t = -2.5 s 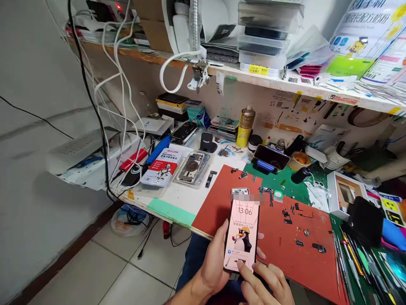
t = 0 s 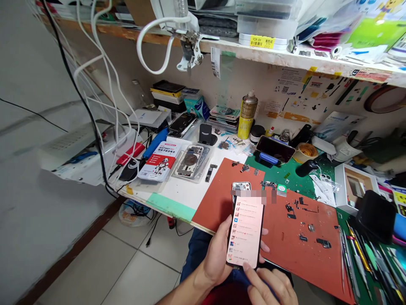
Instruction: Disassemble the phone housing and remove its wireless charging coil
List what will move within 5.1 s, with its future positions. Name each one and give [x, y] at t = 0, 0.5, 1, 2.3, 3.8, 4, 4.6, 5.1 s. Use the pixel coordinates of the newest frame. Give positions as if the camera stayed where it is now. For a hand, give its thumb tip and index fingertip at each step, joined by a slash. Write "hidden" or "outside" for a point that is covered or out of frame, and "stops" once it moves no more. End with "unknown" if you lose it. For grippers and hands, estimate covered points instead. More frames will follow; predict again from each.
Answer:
left hand: [231, 214]/[263, 226] [236, 221]/[253, 224] [237, 221]/[261, 223] [234, 212]/[265, 225] [236, 216]/[260, 215] [237, 218]/[261, 218] stops

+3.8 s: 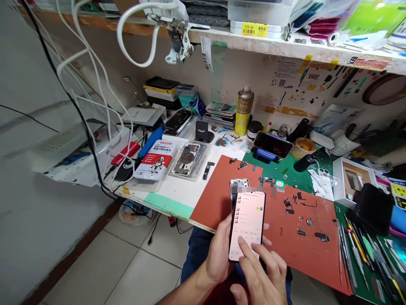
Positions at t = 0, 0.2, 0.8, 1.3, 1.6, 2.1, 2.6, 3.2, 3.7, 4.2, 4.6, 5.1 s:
right hand: [240, 286]/[238, 258] [235, 284]/[236, 256] [261, 283]/[256, 261] [252, 282]/[250, 259] [237, 289]/[237, 257] [261, 276]/[257, 260] [243, 283]/[245, 271] [251, 277]/[248, 259] [244, 289]/[242, 269] [238, 284]/[236, 257] [242, 289]/[239, 262] [251, 284]/[246, 260]

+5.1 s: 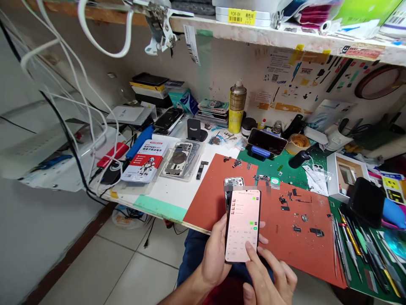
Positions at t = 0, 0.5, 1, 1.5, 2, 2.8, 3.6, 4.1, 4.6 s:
left hand: [228, 212]/[253, 210] [230, 213]/[258, 215] [229, 213]/[255, 213] [230, 212]/[256, 215] [230, 214]/[253, 211] [233, 220]/[249, 215] [225, 208]/[255, 217] stops
right hand: [245, 287]/[240, 261] [234, 296]/[231, 265] [253, 287]/[249, 259] [247, 292]/[246, 258] [242, 293]/[242, 257] [245, 250]/[244, 231] unknown

